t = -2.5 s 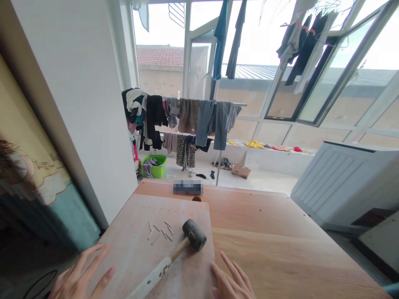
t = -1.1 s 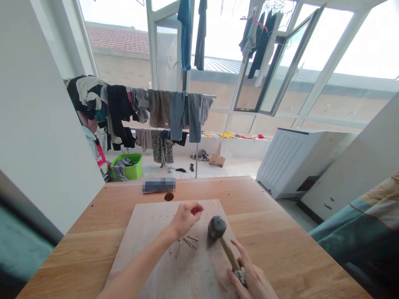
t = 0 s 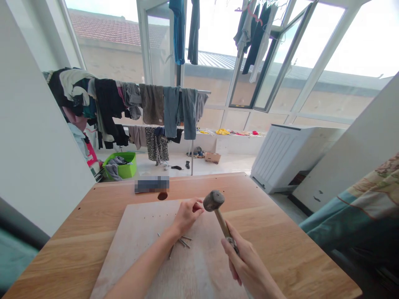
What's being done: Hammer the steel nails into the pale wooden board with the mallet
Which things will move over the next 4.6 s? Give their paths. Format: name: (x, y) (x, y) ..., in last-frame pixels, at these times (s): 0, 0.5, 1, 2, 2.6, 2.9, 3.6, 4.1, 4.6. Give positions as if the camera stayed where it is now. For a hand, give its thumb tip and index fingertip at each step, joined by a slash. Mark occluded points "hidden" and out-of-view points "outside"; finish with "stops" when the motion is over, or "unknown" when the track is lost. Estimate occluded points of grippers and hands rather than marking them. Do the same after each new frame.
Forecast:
black rubber mallet with white grip: (224, 228) (223, 230) (228, 243) (224, 235) (222, 238) (221, 240) (220, 248) stops
steel nail: (187, 238) (187, 238) (189, 227) (193, 209) stops
steel nail: (186, 244) (186, 244) (186, 244) (186, 244) (186, 244) (184, 232) (181, 212) stops
left hand: (203, 211)/(205, 205) (197, 213)/(199, 210) (189, 229)/(194, 229) (192, 211)/(196, 207) (190, 215)/(195, 206) (187, 252)/(190, 247) (179, 215)/(182, 218) (186, 212)/(187, 215) (184, 213)/(187, 212)
right hand: (222, 237)/(221, 221) (222, 240)/(221, 223) (229, 258)/(224, 238) (222, 246)/(220, 229) unknown

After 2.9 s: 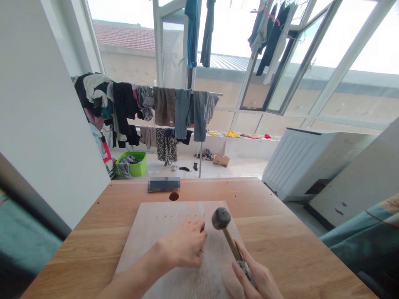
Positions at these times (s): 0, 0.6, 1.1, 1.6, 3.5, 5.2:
black rubber mallet with white grip: (233, 246) (232, 254) (233, 254) (233, 252) (230, 237) (212, 235)
steel nail: (196, 235) (192, 214) (196, 213) (194, 212) (193, 203) hidden
left hand: (199, 255)/(201, 250) (190, 217)/(194, 220) (197, 214)/(198, 217) (195, 215)/(199, 214) (194, 204)/(197, 199) unknown
right hand: (234, 263)/(229, 241) (233, 270)/(226, 248) (233, 269)/(227, 250) (231, 260)/(225, 243) (225, 246)/(232, 222) (207, 233)/(204, 233)

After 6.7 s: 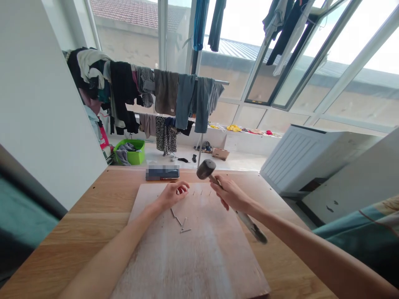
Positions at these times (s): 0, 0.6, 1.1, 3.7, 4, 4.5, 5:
black rubber mallet with white grip: (227, 196) (218, 208) (215, 208) (215, 221) stops
steel nail: (186, 192) (185, 193) (186, 194) (173, 190) stops
steel nail: (173, 213) (173, 213) (173, 213) hidden hidden (173, 195) (174, 192)
right hand: (212, 182)/(212, 185) (203, 194)/(203, 197) (201, 197)/(201, 200) (206, 216)/(202, 214) (206, 216)/(204, 213) (205, 215)/(202, 217) (205, 215)/(202, 217)

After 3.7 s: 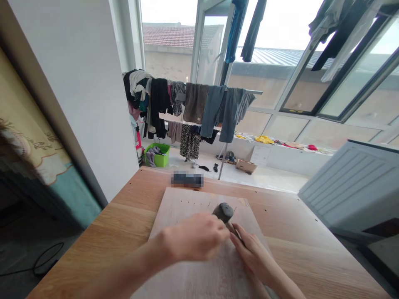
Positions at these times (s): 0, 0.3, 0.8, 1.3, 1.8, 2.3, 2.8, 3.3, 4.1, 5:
black rubber mallet with white grip: (241, 241) (239, 239) (239, 240) (239, 240) (239, 241) (235, 226) (221, 225) (237, 245) stops
steel nail: (202, 231) (202, 231) (202, 231) (202, 231) (202, 231) (202, 231) (202, 231) (204, 232) (193, 198) (194, 200)
right hand: (230, 233)/(225, 229) (230, 232)/(227, 228) (230, 232)/(226, 232) (230, 232)/(226, 233) (229, 232)/(226, 234) (222, 213)/(217, 211) (210, 212)/(206, 206) (227, 239)/(221, 233) stops

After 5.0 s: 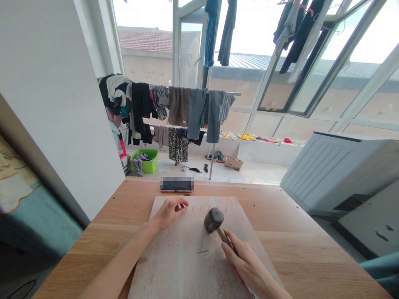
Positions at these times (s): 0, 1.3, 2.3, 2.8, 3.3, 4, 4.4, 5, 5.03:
black rubber mallet with white grip: (232, 247) (231, 248) (233, 249) (216, 232) (220, 240) (229, 247) stops
steel nail: (201, 243) (201, 243) (178, 206) stops
steel nail: (203, 251) (203, 251) (203, 251) (203, 251) (203, 251) (200, 230) (168, 204) (172, 207) (172, 207)
left hand: (186, 208)/(187, 209) (196, 244)/(203, 243) (180, 207)/(183, 207) (179, 208)/(183, 201) (181, 214)/(179, 213) (192, 240)/(195, 244) (164, 206)/(169, 210) (173, 208)/(175, 207) (173, 208)/(175, 205)
right hand: (220, 241)/(216, 234) (220, 243)/(215, 236) (222, 243)/(217, 241) (203, 223)/(198, 218) (208, 232)/(203, 228) (217, 242)/(212, 237) (217, 241)/(212, 236) (217, 241)/(213, 239) (217, 242)/(213, 239)

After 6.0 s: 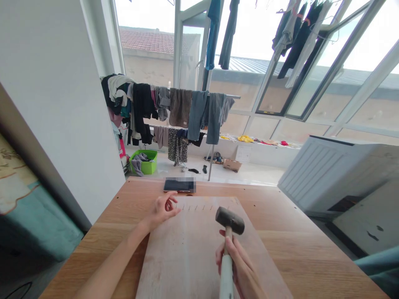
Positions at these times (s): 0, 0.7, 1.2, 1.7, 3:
black rubber mallet with white grip: (228, 248) (253, 270) stops
pale wooden board: (199, 248) (223, 252) (290, 253) (230, 256) (210, 256)
left hand: (179, 208)/(178, 195) (191, 260)/(189, 241) (273, 280)/(267, 251) (187, 272)/(189, 256) (198, 215)/(200, 213)
right hand: (224, 234)/(216, 233) (279, 273)/(267, 255) outside/(357, 285) outside/(309, 290) (218, 214)/(220, 215)

